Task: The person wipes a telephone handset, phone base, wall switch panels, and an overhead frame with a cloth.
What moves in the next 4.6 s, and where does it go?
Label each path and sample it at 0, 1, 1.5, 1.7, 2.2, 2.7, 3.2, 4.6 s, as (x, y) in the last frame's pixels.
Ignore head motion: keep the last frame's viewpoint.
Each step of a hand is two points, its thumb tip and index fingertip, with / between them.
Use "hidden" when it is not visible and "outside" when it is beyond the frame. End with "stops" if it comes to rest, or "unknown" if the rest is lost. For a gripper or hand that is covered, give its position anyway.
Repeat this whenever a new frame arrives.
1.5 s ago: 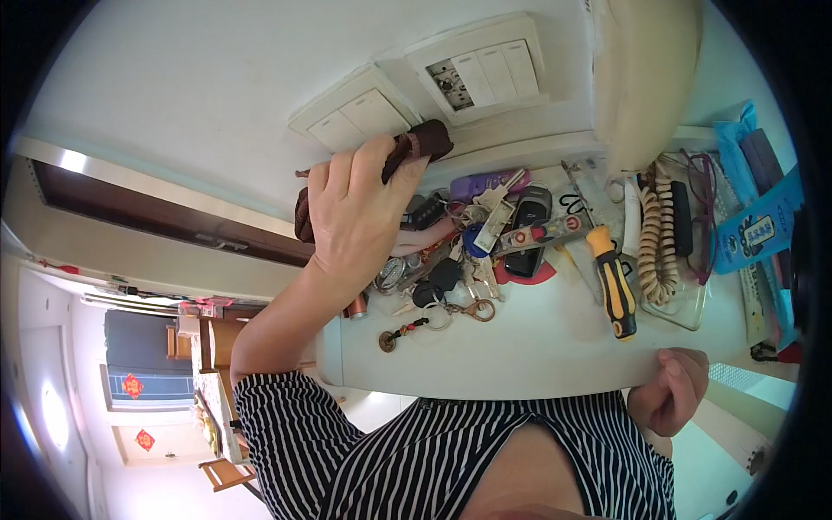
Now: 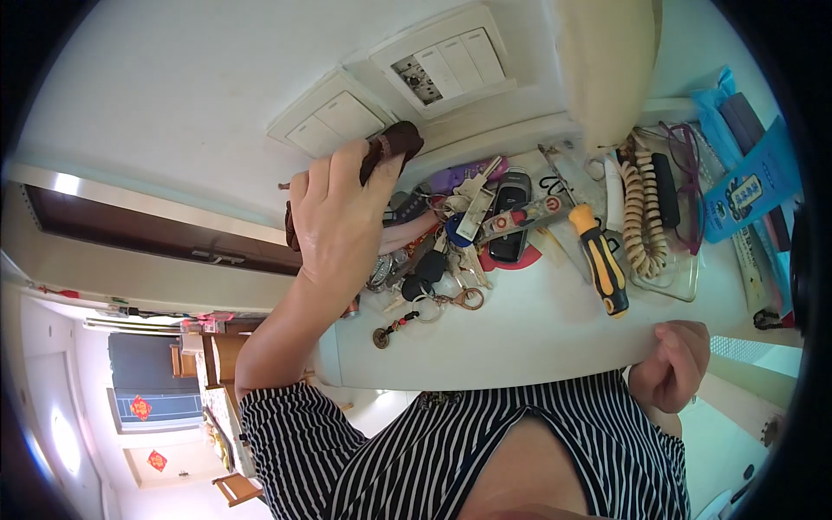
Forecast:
dark brown cloth: (393, 143) (362, 163) (339, 173) (336, 175) (389, 147) (384, 125) (292, 145) (286, 165)
left hand: (397, 197)/(395, 156) (353, 200)/(370, 164) (329, 210)/(342, 174) (323, 215)/(339, 178) (404, 207)/(385, 152) (391, 184)/(369, 108) (280, 194)/(294, 151) (273, 209)/(284, 173)

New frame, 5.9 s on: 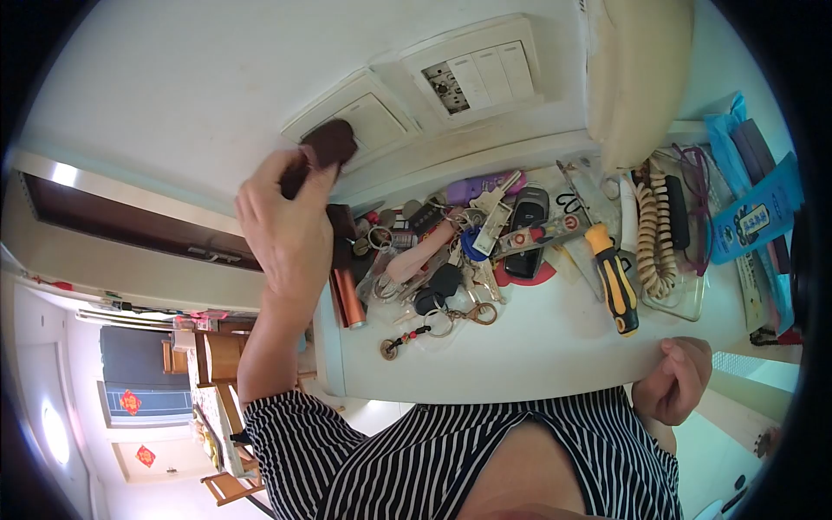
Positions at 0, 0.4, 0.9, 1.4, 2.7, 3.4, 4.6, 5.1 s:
dark brown cloth: (326, 144) (310, 130) (313, 122) (332, 121) (343, 115) (341, 119) (377, 153) (367, 162)
left hand: (317, 184)/(329, 154) (290, 178)/(306, 142) (305, 164)/(318, 131) (312, 167)/(334, 130) (308, 166)/(333, 127) (334, 160)/(346, 133) (357, 185)/(375, 166) (344, 194)/(365, 171)

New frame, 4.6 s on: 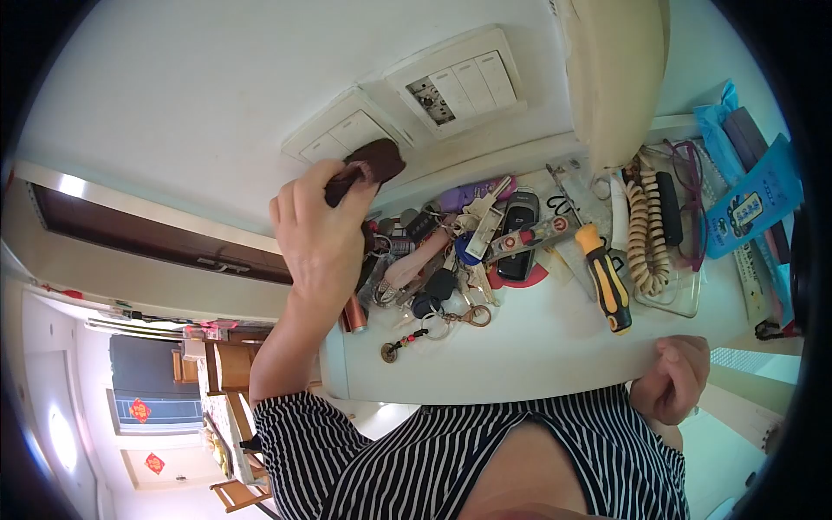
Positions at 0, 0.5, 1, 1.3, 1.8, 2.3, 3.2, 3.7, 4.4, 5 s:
dark brown cloth: (372, 165) (363, 173) (313, 180) (346, 139) (325, 148) (303, 161) (514, 464) (456, 452) (512, 286) (517, 261)
left hand: (354, 196)/(370, 177) (343, 204)/(361, 182) (303, 208)/(314, 189) (325, 173)/(345, 151) (302, 192)/(323, 162) (287, 206)/(301, 168) (486, 496)/(469, 492) (393, 419)/(393, 405) (394, 388)/(396, 376) (385, 379)/(384, 362)
right hand: (662, 356)/(672, 352) (662, 352)/(672, 351) (662, 354)/(670, 347) (664, 358)/(675, 349) (665, 356)/(674, 350) (661, 355)/(674, 351) (581, 513)/(618, 413) (517, 443)/(520, 399) (486, 115)/(432, 93) (475, 92)/(439, 83)

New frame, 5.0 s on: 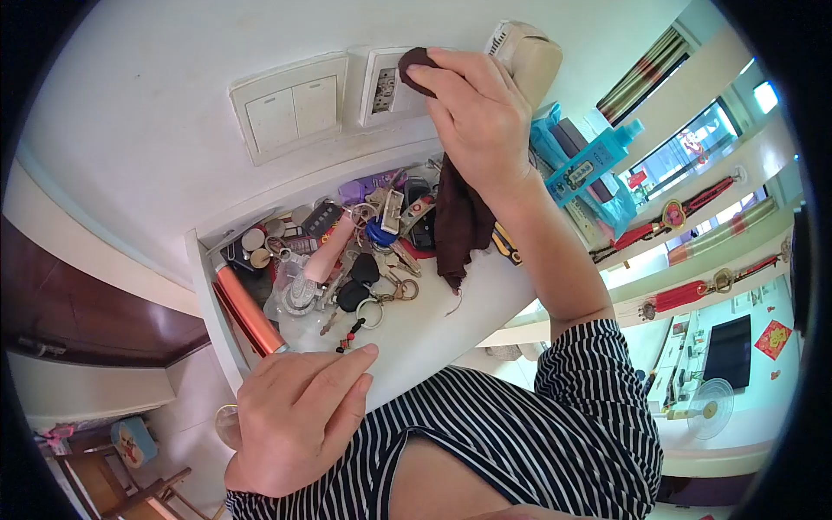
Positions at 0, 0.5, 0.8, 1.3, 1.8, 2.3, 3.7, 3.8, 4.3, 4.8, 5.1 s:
dark brown cloth: (460, 214) (465, 214) (465, 213) (444, 221) (453, 209) (460, 211) (455, 227) (453, 227) (451, 230) (445, 252) (442, 251)
right hand: (434, 89)/(418, 74) (465, 89)/(456, 77) (458, 86)/(448, 73) (399, 87)/(387, 74) (431, 81)/(418, 66) (454, 85)/(456, 69) (448, 124)/(445, 107) (444, 127)/(443, 109) (436, 130)/(443, 120) (406, 149)/(406, 136) (385, 152)/(379, 139)

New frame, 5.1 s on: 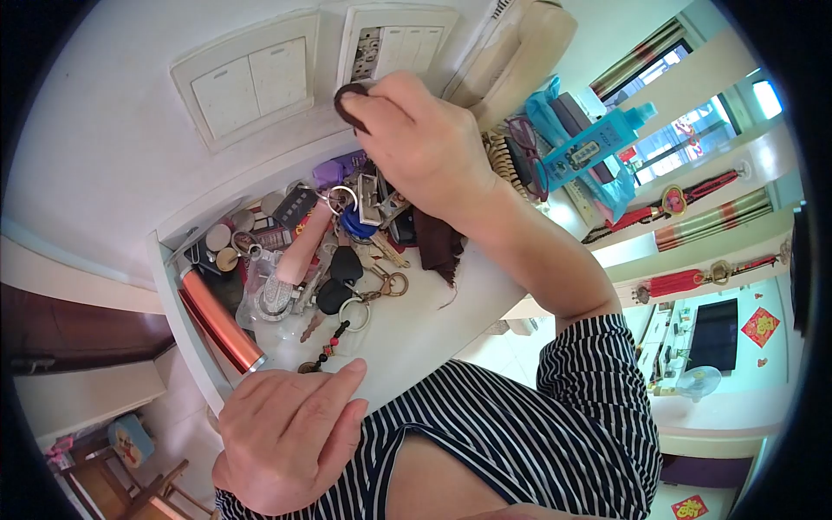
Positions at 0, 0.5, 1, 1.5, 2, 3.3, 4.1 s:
dark brown cloth: (437, 243) (443, 222) (438, 250) (443, 215) (436, 223) (400, 214) (422, 174)
right hand: (368, 127)/(360, 112) (419, 109)/(423, 98) (355, 136)/(346, 113) (421, 101)/(427, 93) (397, 109)/(408, 97) (322, 58)/(342, 44) (419, 50)/(397, 25)

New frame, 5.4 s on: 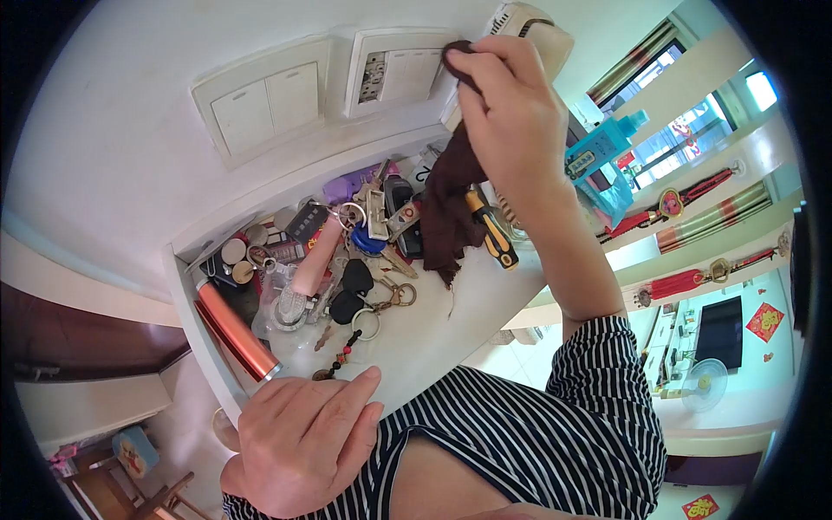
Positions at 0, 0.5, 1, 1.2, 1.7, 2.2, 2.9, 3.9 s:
dark brown cloth: (451, 201) (449, 205) (448, 206) (445, 204) (446, 205) (448, 209) (448, 219) (447, 221)
right hand: (463, 84)/(452, 66) (464, 97)/(450, 79) (456, 100)/(438, 82) (452, 91)/(434, 71) (450, 93)/(437, 71) (454, 98)/(441, 76) (415, 107)/(401, 86) (427, 114)/(413, 94)

